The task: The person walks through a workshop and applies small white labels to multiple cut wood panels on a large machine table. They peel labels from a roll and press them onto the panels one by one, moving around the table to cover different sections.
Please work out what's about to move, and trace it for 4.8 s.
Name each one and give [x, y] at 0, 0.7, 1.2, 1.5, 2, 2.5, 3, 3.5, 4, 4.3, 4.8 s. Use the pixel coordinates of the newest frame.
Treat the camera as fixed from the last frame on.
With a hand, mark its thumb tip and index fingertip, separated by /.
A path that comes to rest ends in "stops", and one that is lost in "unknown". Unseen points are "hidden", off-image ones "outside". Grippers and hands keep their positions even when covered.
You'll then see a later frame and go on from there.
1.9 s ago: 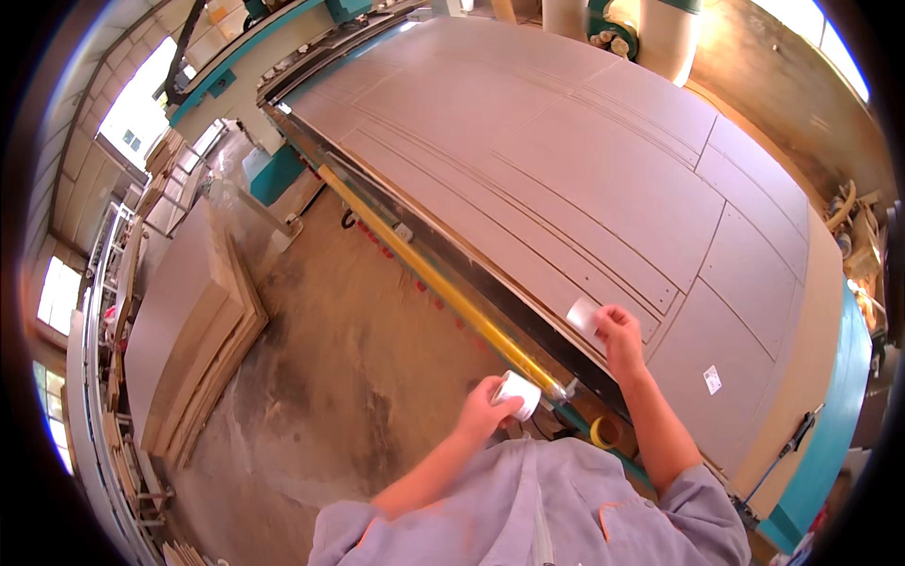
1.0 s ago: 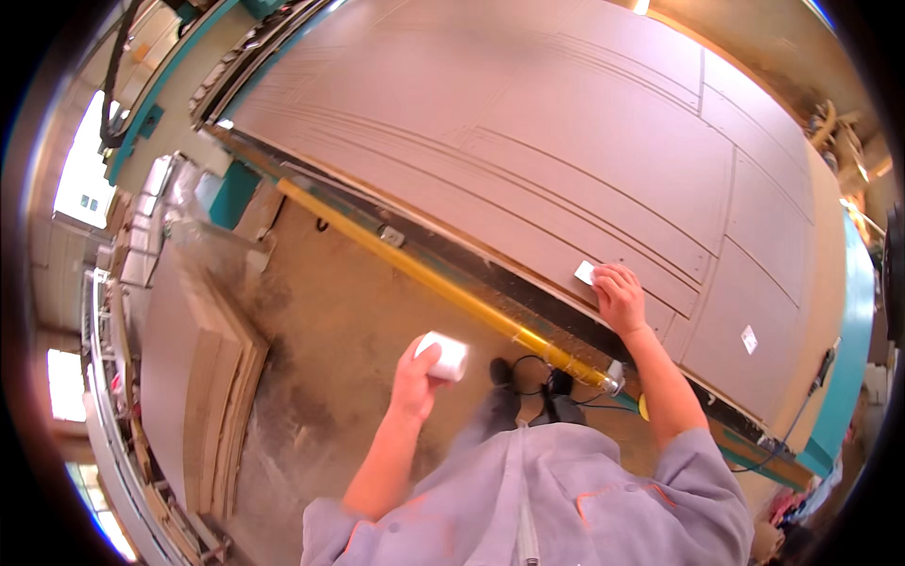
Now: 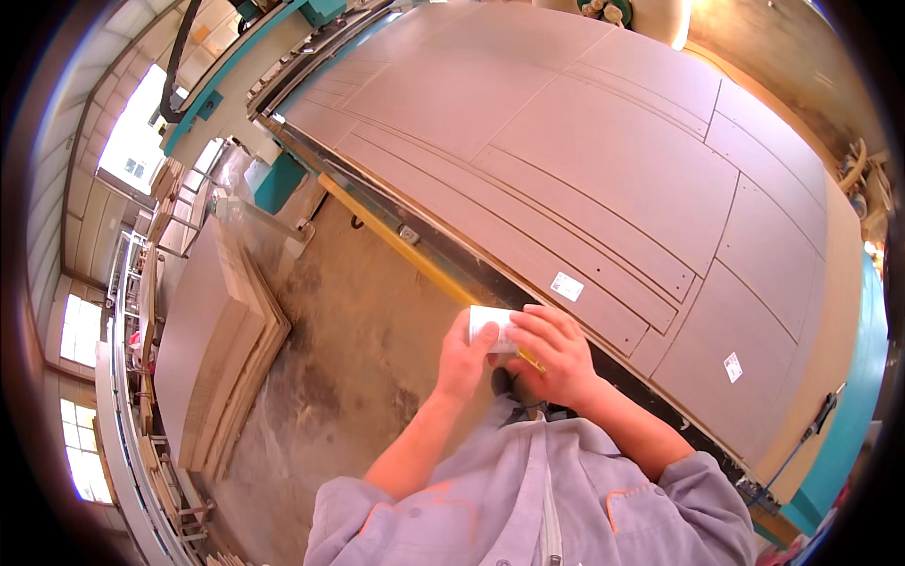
roll of white labels: [493, 330] [508, 362] [465, 381] [482, 371] [495, 350] [506, 343] [435, 328] [307, 288] [285, 277] [272, 248] [277, 217]
small white printed label: hidden [537, 311] [638, 271] [626, 280] stops
small white printed label: hidden hidden hidden hidden hidden hidden hidden hidden [305, 153] [318, 137] [324, 127]
left hand: [491, 322]/[494, 318] [502, 377]/[498, 369] [464, 385]/[465, 379] [478, 377]/[480, 369] [491, 352]/[499, 347] [509, 343]/[513, 341] [442, 344]/[447, 325] [311, 290]/[317, 285] [284, 277]/[288, 278] [271, 247]/[274, 249] [274, 217]/[278, 220]
right hand: [519, 355]/[515, 333] [560, 301]/[558, 303] [644, 274]/[644, 274] [632, 293]/[635, 293] [601, 322]/[616, 282] [554, 366]/[552, 338] [461, 348]/[451, 332] [319, 288]/[316, 281] [318, 155]/[319, 155] [332, 134]/[335, 134] [331, 148]/[335, 134]

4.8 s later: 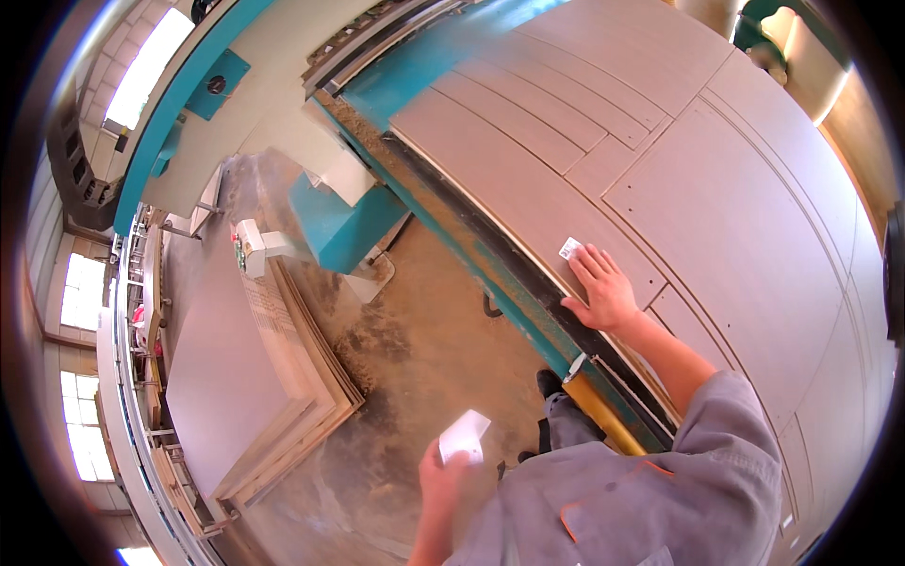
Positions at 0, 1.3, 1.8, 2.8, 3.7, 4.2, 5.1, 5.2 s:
roll of white labels: [462, 440] outside [730, 555] [764, 516] [784, 508] [745, 519] [767, 520] [769, 519]
left hand: [464, 452]/[460, 441] outside/[605, 564] [728, 562]/[729, 540] [766, 526]/[762, 507] [783, 508]/[778, 504] [740, 536]/[740, 518] [774, 517]/[769, 512] [775, 516]/[770, 511]
right hand: [568, 291]/[575, 256] outside [736, 562]/[738, 558] [823, 477]/[830, 475] [776, 527]/[787, 519] [796, 477]/[795, 477] [785, 486]/[793, 478] [775, 497]/[791, 477]

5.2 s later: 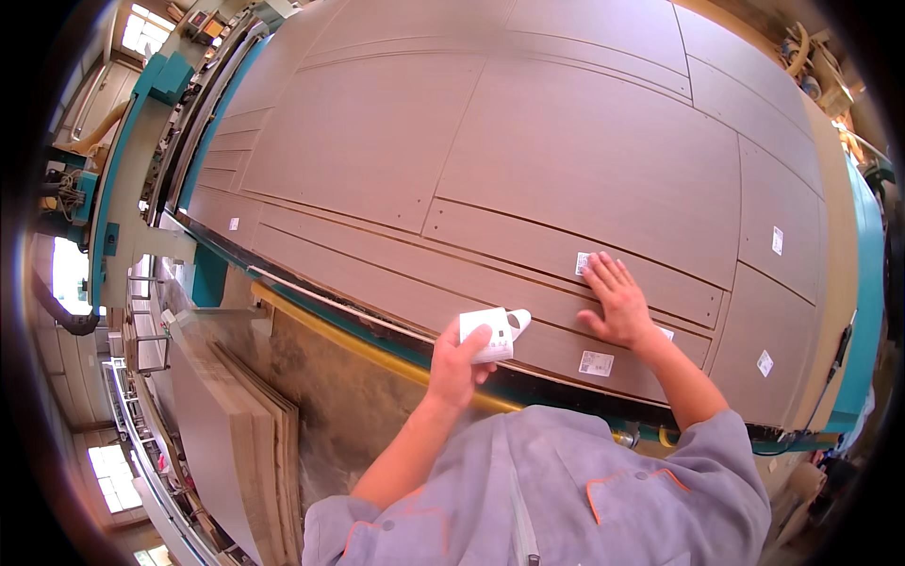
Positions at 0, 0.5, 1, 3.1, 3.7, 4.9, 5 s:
roll of white labels: [486, 335] [494, 326] [506, 316] [471, 293] [455, 300] [291, 337] [294, 329]
small white printed label: hidden hidden [503, 294] [616, 189] [623, 193] stops
left hand: [486, 327]/[492, 324] [490, 317]/[497, 317] [512, 331]/[507, 313] [470, 289]/[470, 282] [455, 295]/[458, 288] [287, 338]/[299, 330] [289, 330]/[302, 321]
right hand: [583, 308]/[589, 268] [545, 336]/[542, 309] [526, 309]/[519, 301] [615, 225]/[618, 195] [499, 323]/[488, 296] [436, 112]/[439, 112] [436, 111]/[437, 110]

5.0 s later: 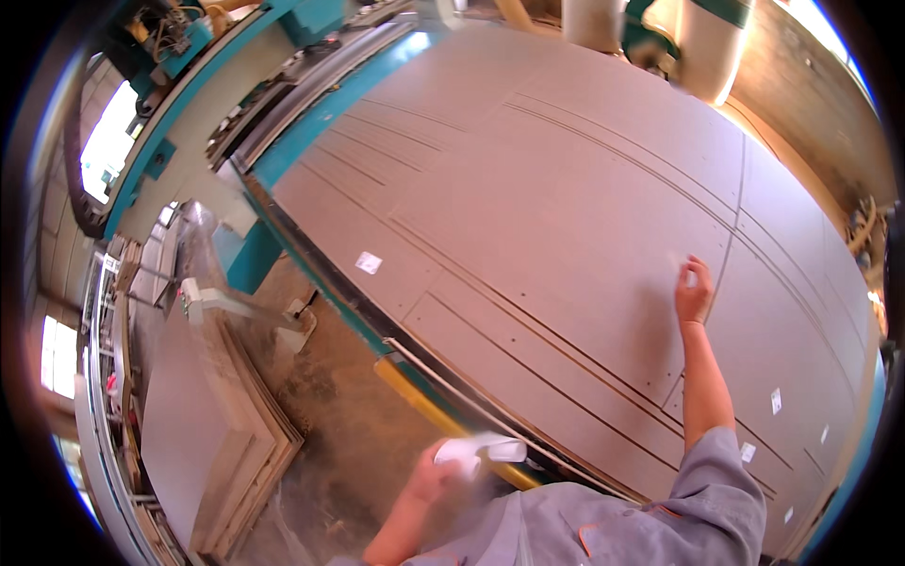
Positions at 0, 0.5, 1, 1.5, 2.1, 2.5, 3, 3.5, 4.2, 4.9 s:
roll of white labels: [460, 456] [467, 441] [422, 461] [297, 407] [263, 326] [277, 294] [282, 249] [296, 215] [292, 205] [296, 204]
small white printed label: [682, 266] [624, 285] [632, 286] stops
small white printed label: hidden hidden hidden hidden hidden [327, 152] [364, 160] [359, 167] [352, 177] [352, 177]
left hand: [461, 461]/[466, 444] [467, 444]/[469, 425] [411, 461]/[425, 447] [292, 410]/[303, 395] [263, 334]/[269, 328] [267, 297]/[273, 294] [271, 244]/[283, 245] [283, 215]/[295, 215] [289, 200]/[300, 209] [298, 198]/[308, 208]
right hand: [682, 269]/[683, 268] [616, 328]/[625, 289] [474, 475]/[458, 466] [314, 417]/[296, 396] [266, 319]/[267, 317] [336, 158]/[339, 156] [380, 171]/[379, 169] [347, 209]/[356, 181] [293, 209]/[289, 196] [301, 202]/[302, 196]

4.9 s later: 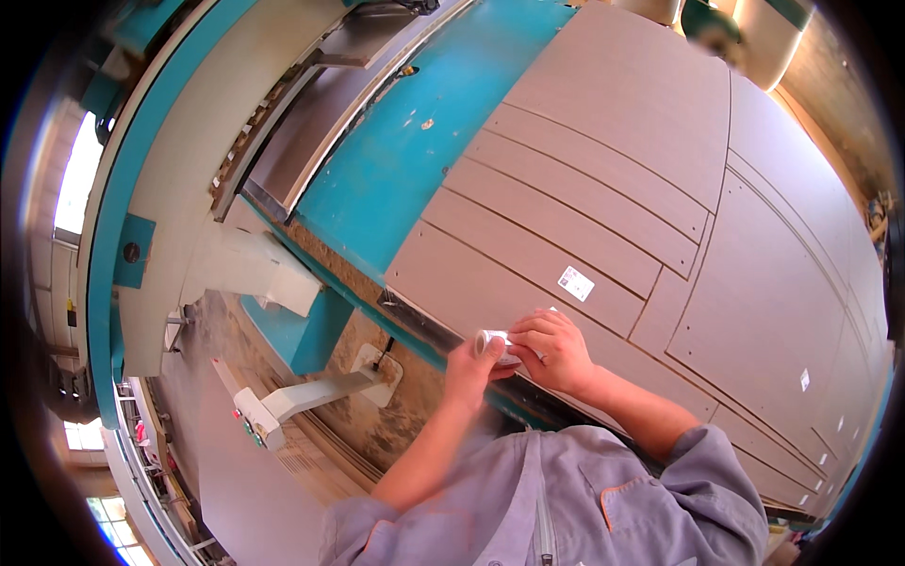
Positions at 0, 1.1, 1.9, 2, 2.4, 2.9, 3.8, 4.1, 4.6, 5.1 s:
roll of white labels: [496, 347] [492, 350] [515, 344] [513, 347] [521, 337] [514, 331] [500, 317] [526, 283] [537, 266] [543, 265]
small white printed label: hidden hidden hidden hidden hidden hidden [630, 194] [623, 205] stops
left hand: [499, 337]/[502, 338] [478, 347]/[482, 345] [494, 324]/[509, 337] [491, 321]/[510, 337] [514, 353]/[506, 336] [510, 340]/[514, 321] [499, 327]/[501, 321] [516, 298]/[523, 292] [523, 271]/[534, 275] [533, 262]/[542, 272]
right hand: [516, 349]/[518, 341] [607, 241]/[608, 239] [546, 347]/[542, 319] [524, 363]/[517, 334] [529, 357]/[530, 323] [530, 347]/[527, 326] [644, 200]/[643, 201] [642, 214]/[643, 212] [602, 263]/[615, 222] [559, 282]/[559, 258]

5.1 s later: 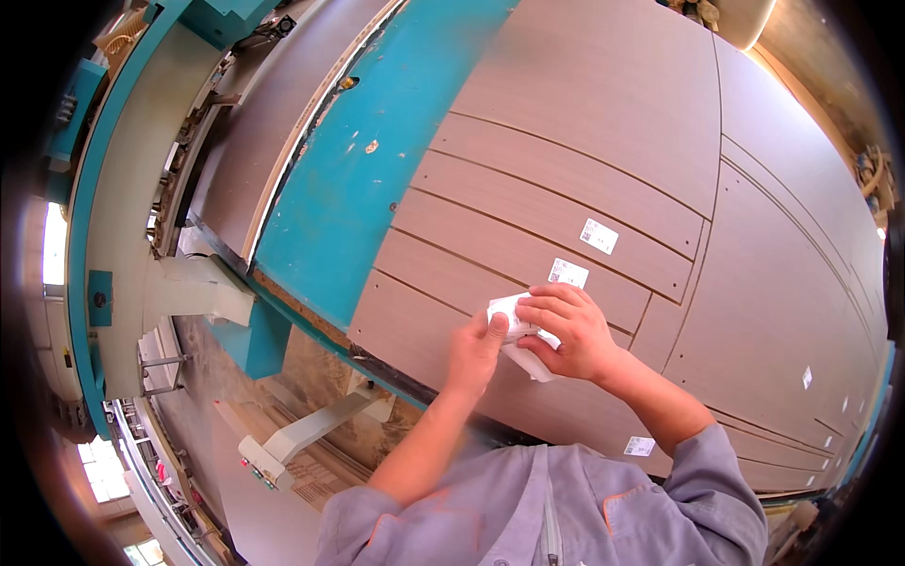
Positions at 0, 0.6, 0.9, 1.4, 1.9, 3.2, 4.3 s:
roll of white labels: [511, 317] [527, 315] [523, 320] [513, 299] [523, 290] [540, 533] outside
small white printed label: hidden [565, 198] [639, 167] [628, 196] [629, 204] stops
left hand: [498, 315]/[513, 315] [524, 340]/[523, 327] [518, 350]/[518, 323] [501, 319]/[507, 310] [509, 312]/[517, 309] [525, 543]/[534, 523] outside
right hand: [530, 338]/[526, 315] [574, 204]/[572, 201] [647, 175]/[648, 172] [625, 227]/[630, 202] [640, 271]/[647, 237] [528, 563]/[552, 528] outside

